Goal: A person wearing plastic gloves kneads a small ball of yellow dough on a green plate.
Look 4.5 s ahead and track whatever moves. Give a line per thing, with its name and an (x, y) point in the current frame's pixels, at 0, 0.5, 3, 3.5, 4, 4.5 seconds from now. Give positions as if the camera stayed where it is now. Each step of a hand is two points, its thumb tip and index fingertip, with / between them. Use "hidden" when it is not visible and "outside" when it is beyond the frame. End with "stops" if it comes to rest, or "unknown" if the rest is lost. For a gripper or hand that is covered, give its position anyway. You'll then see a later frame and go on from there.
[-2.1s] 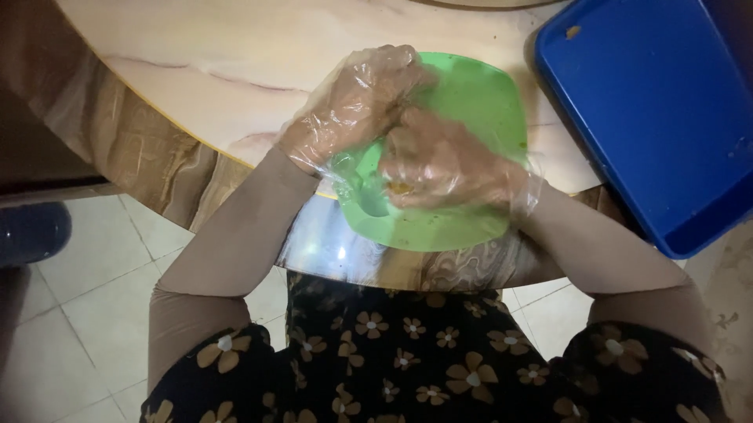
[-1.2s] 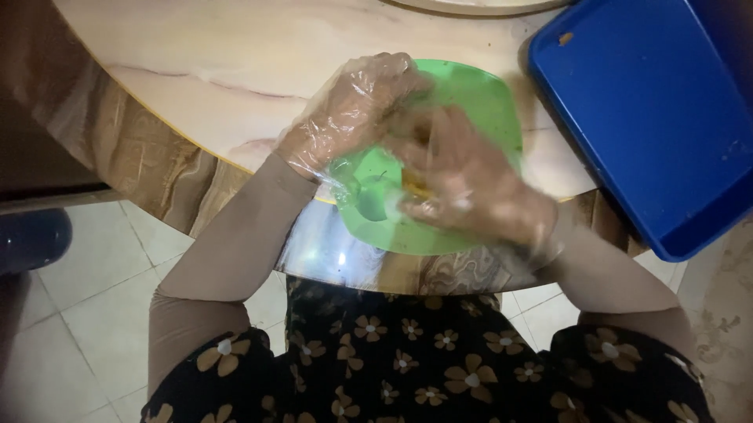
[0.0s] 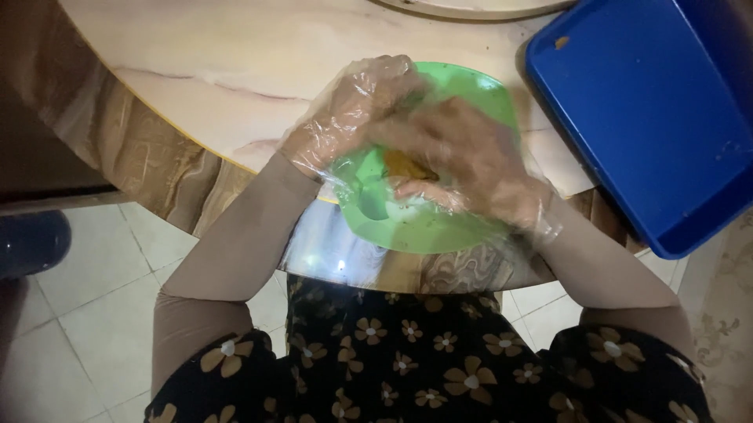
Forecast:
small ball of yellow dough: (408, 166) (403, 163) (394, 175) (415, 174) (467, 150) (415, 183)
left hand: (420, 73)/(387, 98) (431, 111)/(418, 98) (409, 92)/(407, 113) (408, 96)/(428, 96) (406, 97)/(430, 95) (397, 94)/(422, 97)
right hand: (396, 189)/(387, 127) (414, 158)/(416, 145) (375, 193)/(349, 155) (383, 164)/(395, 180) (431, 160)/(429, 160) (398, 187)/(399, 168)

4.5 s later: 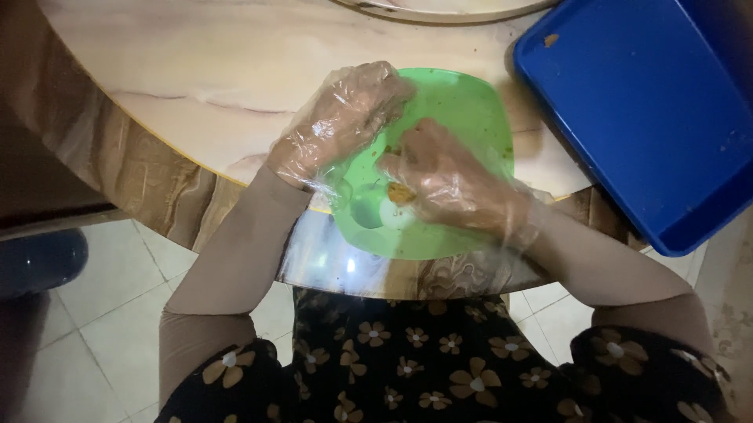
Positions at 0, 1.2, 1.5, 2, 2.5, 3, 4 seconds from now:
small ball of yellow dough: (404, 189) (392, 200) (388, 178) (396, 165) (389, 201) (394, 173) (406, 174)
left hand: (381, 101)/(406, 103) (388, 104)/(398, 106) (378, 103)/(413, 100) (395, 115)/(415, 110) (402, 146)/(406, 117) (386, 107)/(402, 110) (385, 97)/(413, 94)
right hand: (387, 193)/(387, 174) (378, 209)/(375, 188) (376, 165)/(378, 164) (374, 197)/(372, 143) (371, 221)/(341, 168) (374, 171)/(371, 156) (392, 154)/(408, 174)

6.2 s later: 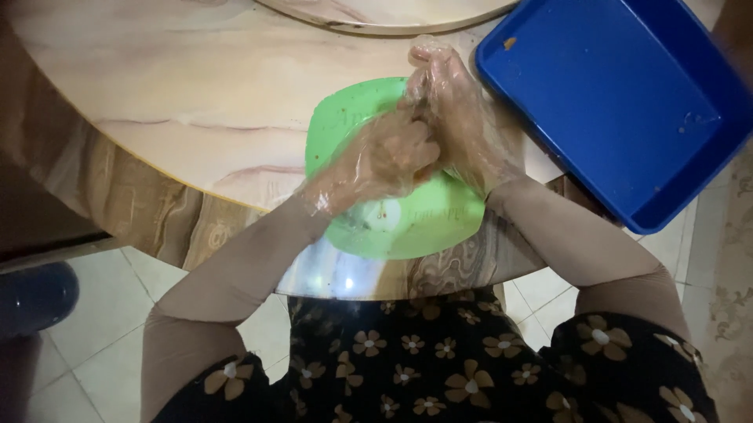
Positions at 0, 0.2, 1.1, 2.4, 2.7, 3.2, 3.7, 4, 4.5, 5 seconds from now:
left hand: (434, 161)/(413, 166) (443, 159)/(423, 161) (422, 206)/(443, 158) (440, 177)/(442, 154) (432, 188)/(444, 145) (415, 156)/(404, 164) (414, 174)/(414, 177) (428, 181)/(439, 137) (428, 160)/(436, 146) (419, 161)/(423, 153)
right hand: (430, 54)/(411, 53) (432, 57)/(411, 52) (443, 51)/(411, 51) (436, 50)/(411, 47) (436, 43)/(413, 39) (437, 43)/(420, 41) (441, 52)/(418, 45) (434, 54)/(415, 42) (430, 46)/(413, 55) (434, 63)/(408, 50)

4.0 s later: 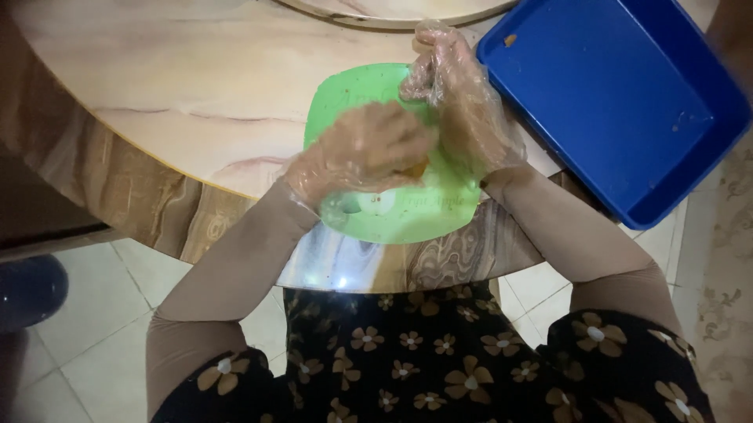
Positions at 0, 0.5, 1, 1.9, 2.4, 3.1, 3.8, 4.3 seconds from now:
small ball of yellow dough: (412, 167) (409, 156) (405, 156) (403, 159) (402, 160) (407, 147) (410, 164) (406, 143)
left hand: (427, 173)/(437, 130) (427, 153)/(434, 139) (418, 154)/(422, 146) (404, 168)/(407, 131) (404, 142)/(395, 145) (441, 163)/(424, 129) (422, 148)/(413, 150) (452, 151)/(414, 135)
right hand: (435, 45)/(416, 34) (430, 38)/(413, 48) (435, 54)/(409, 42) (432, 49)/(409, 43) (428, 52)/(403, 44) stops

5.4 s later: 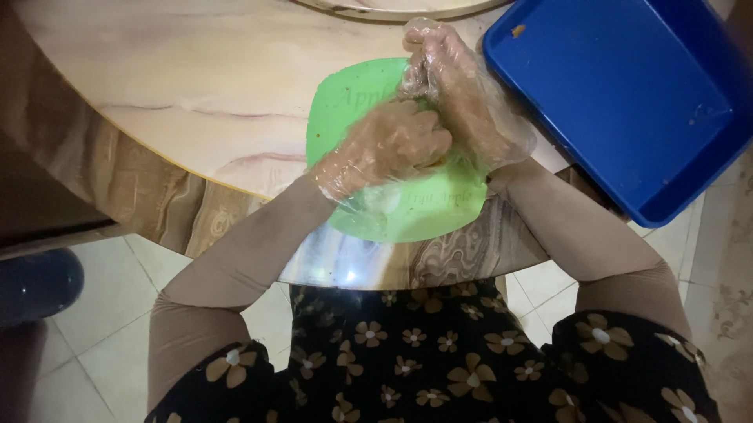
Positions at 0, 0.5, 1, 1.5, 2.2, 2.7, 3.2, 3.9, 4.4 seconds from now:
small ball of yellow dough: (433, 157) (423, 160) (410, 166) (427, 152) (422, 158) (418, 161) (405, 162) (414, 165) (420, 166)
left hand: (453, 142)/(429, 150) (382, 138)/(391, 133) (436, 183)/(433, 143) (443, 138)/(424, 156) (431, 157)/(447, 139) (435, 150)/(427, 140) (437, 155)/(430, 158) (437, 180)/(451, 143) (431, 150)/(423, 154)
right hand: (436, 44)/(405, 40) (454, 74)/(420, 44) (429, 36)/(406, 39) (437, 44)/(408, 42) (436, 39)/(408, 42) (437, 36)/(406, 37) (429, 37)/(405, 41) stops

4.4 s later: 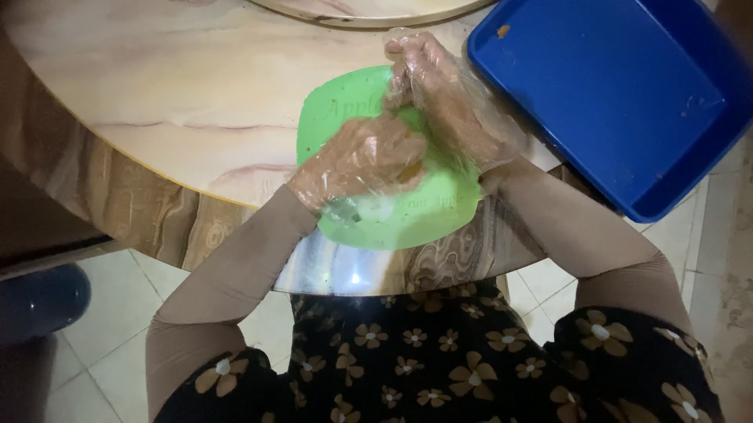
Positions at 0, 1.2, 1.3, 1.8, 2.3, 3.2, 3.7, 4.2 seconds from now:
left hand: (420, 153)/(411, 157) (428, 150)/(417, 151) (435, 148)/(416, 153) (448, 172)/(423, 173) (427, 177)/(444, 144) (365, 99)/(394, 93) (375, 79)/(332, 2) (396, 81)/(336, 17)
right hand: (409, 46)/(384, 44) (408, 47)/(385, 52) (405, 46)/(382, 50) (405, 49)/(384, 50) (407, 45)/(384, 51) (422, 88)/(411, 52) (363, 170)/(357, 160) (357, 205)/(341, 211)

